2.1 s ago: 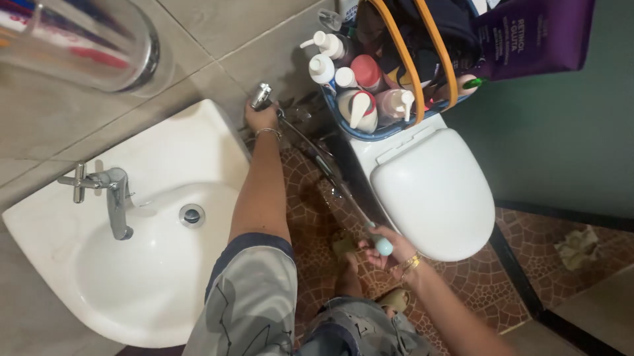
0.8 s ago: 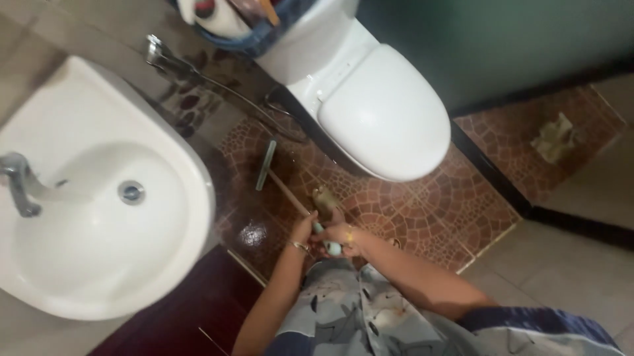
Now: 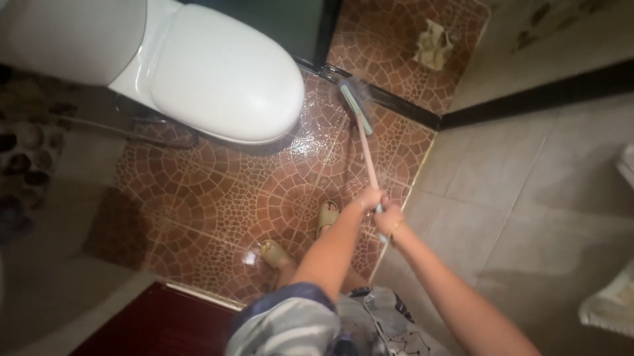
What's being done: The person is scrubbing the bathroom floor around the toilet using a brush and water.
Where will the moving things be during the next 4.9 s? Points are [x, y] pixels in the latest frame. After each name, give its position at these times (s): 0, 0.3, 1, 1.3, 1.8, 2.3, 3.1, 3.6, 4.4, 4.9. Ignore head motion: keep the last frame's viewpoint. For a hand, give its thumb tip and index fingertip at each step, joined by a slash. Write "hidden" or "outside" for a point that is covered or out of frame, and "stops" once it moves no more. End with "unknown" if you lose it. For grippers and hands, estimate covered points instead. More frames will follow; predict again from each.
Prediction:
long-handled floor brush with pink pole and blue bristles: [366, 150] [324, 207] [406, 149] [388, 189] [394, 109] [359, 206] [351, 202] [337, 137] [300, 166] [250, 96]
left hand: [385, 192]/[386, 198] [354, 243]/[356, 248] [407, 208]/[405, 213] [375, 241]/[362, 238] [371, 164]/[364, 166] [347, 249]/[339, 249] [338, 247]/[329, 250] [327, 180]/[318, 182] [329, 206]/[329, 204] [280, 124]/[283, 126]
right hand: [372, 217]/[377, 200] [351, 262]/[346, 261] [397, 229]/[411, 210] [364, 240]/[373, 236] [375, 170]/[375, 171] [351, 253]/[342, 262] [346, 252]/[341, 255] [332, 187]/[325, 196] [331, 216]/[325, 216] [281, 129]/[278, 129]

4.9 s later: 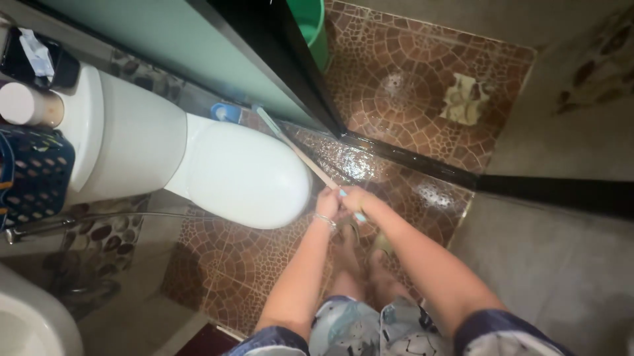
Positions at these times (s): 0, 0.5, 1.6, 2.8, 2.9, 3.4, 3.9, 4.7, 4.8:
long-handled floor brush with pink pole and blue bristles: [308, 161] [348, 168] [262, 283] [296, 272] [277, 282] [393, 166] [410, 257] [479, 233] [464, 264]
left hand: [339, 185]/[341, 185] [384, 197]/[380, 195] [308, 271]/[313, 275] [331, 282]/[335, 288] [315, 284]/[319, 290] [429, 203]/[429, 204] [430, 293]/[432, 293] [498, 301]/[489, 312] [486, 326]/[475, 337]
right hand: [340, 196]/[337, 192] [384, 201]/[388, 213] [289, 300]/[297, 292] [312, 322]/[318, 295] [298, 324]/[301, 302] [409, 226]/[410, 212] [413, 331]/[424, 302] [485, 333]/[498, 312] outside/[482, 332]

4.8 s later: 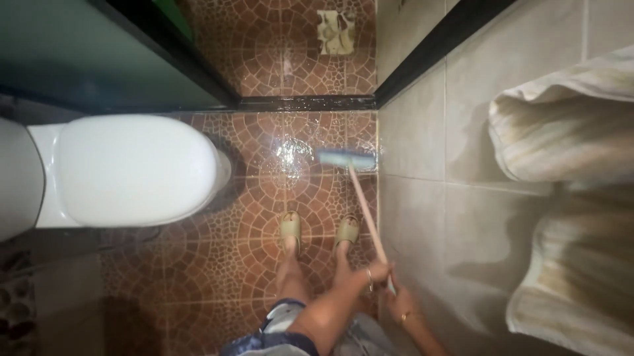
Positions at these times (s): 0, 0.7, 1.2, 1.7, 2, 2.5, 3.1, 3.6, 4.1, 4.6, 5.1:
long-handled floor brush with pink pole and blue bristles: [366, 212] [367, 172] [341, 131] [334, 203] [325, 164] [283, 225] [99, 344] [172, 246] [121, 322] [241, 203] [248, 254]
left hand: [395, 259]/[390, 272] [389, 238]/[387, 252] [360, 184]/[363, 196] [362, 250]/[363, 245] [349, 195]/[351, 208] [321, 252]/[326, 253] [147, 314]/[155, 314] [235, 235]/[238, 235] [183, 302]/[191, 302] [285, 215]/[289, 215] [286, 254]/[287, 256]
right hand: [385, 292]/[392, 266] [384, 269]/[392, 246] [355, 218]/[359, 195] [358, 280]/[359, 256] [346, 228]/[348, 220] [308, 287]/[308, 276] [118, 353]/outside [171, 287]/[174, 290] outside [256, 250]/[258, 250] [277, 286]/[281, 297]

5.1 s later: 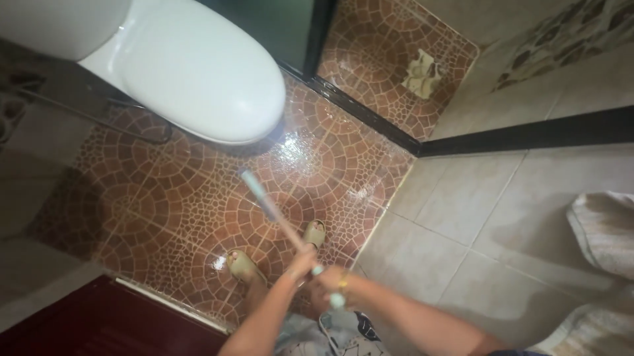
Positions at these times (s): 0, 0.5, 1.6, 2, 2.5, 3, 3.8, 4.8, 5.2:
long-handled floor brush with pink pole and blue bristles: [288, 230] [428, 181] [382, 145] [318, 217] [393, 150] [364, 153] [351, 163] [304, 185] [273, 79]
left hand: [319, 247]/[319, 250] [417, 242]/[405, 230] [352, 207]/[346, 197] [304, 257]/[300, 245] [357, 212]/[351, 200] [339, 197]/[330, 197] [329, 206]/[320, 208] [333, 221]/[332, 230] [307, 123]/[311, 122]
right hand: [314, 273]/[312, 285] [408, 272]/[416, 258] [336, 232]/[346, 223] [278, 282]/[291, 273] [345, 240]/[359, 230] [328, 213]/[346, 206] [317, 224]/[325, 214] [347, 268]/[350, 244] [317, 140]/[318, 124]

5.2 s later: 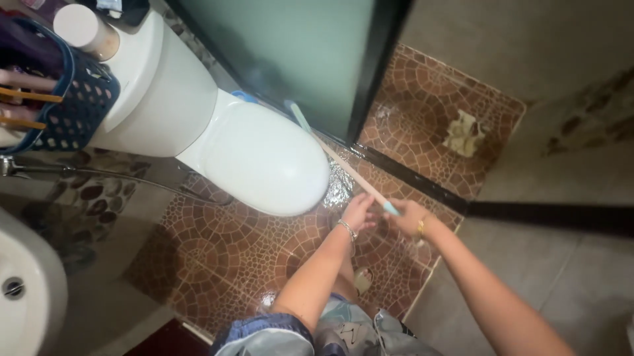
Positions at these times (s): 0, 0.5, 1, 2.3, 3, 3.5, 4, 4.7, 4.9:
long-handled floor brush with pink pole and blue bristles: [347, 167] [274, 92] [289, 72] [264, 98] [303, 136] [381, 159] [297, 192] [287, 175] [310, 157]
left hand: [373, 198]/[376, 195] [312, 145]/[304, 125] [296, 85]/[292, 78] [305, 118]/[309, 112] [342, 145]/[343, 148] [390, 190]/[394, 190] [324, 222]/[327, 223] [312, 199]/[318, 195] [316, 177]/[316, 173]
right hand: [387, 217]/[385, 201] [300, 104]/[295, 88] [262, 71]/[267, 75] [283, 119]/[285, 121] [312, 136]/[315, 140] [347, 206]/[351, 201] [297, 230]/[306, 226] [269, 209]/[270, 205] [284, 194]/[286, 188]

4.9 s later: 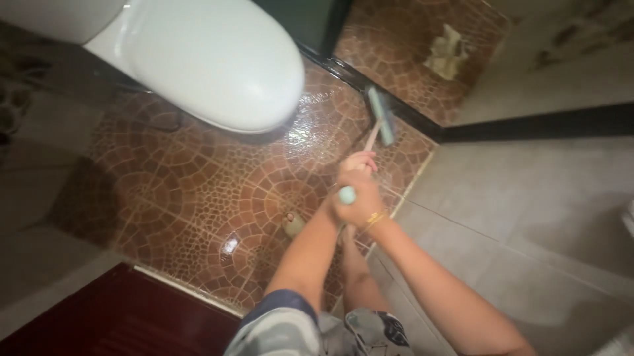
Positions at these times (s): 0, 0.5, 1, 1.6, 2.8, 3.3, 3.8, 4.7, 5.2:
long-handled floor brush with pink pole and blue bristles: [371, 143] [320, 203] [297, 213] [468, 194] [422, 214] [471, 166] [355, 135] [412, 186] [278, 207]
left hand: [372, 167]/[371, 162] [323, 211]/[324, 219] [317, 235]/[316, 234] [457, 241]/[454, 235] [408, 240]/[396, 232] [447, 207]/[436, 202] [354, 147]/[357, 152] [417, 215]/[414, 213] [313, 215]/[312, 219]
right hand: [340, 194]/[342, 187] [306, 310]/[313, 288] [323, 272]/[319, 265] [437, 279]/[442, 272] [426, 278]/[423, 275] [443, 262]/[443, 255] [378, 184]/[380, 189] [424, 265]/[423, 266] [316, 259]/[320, 263]

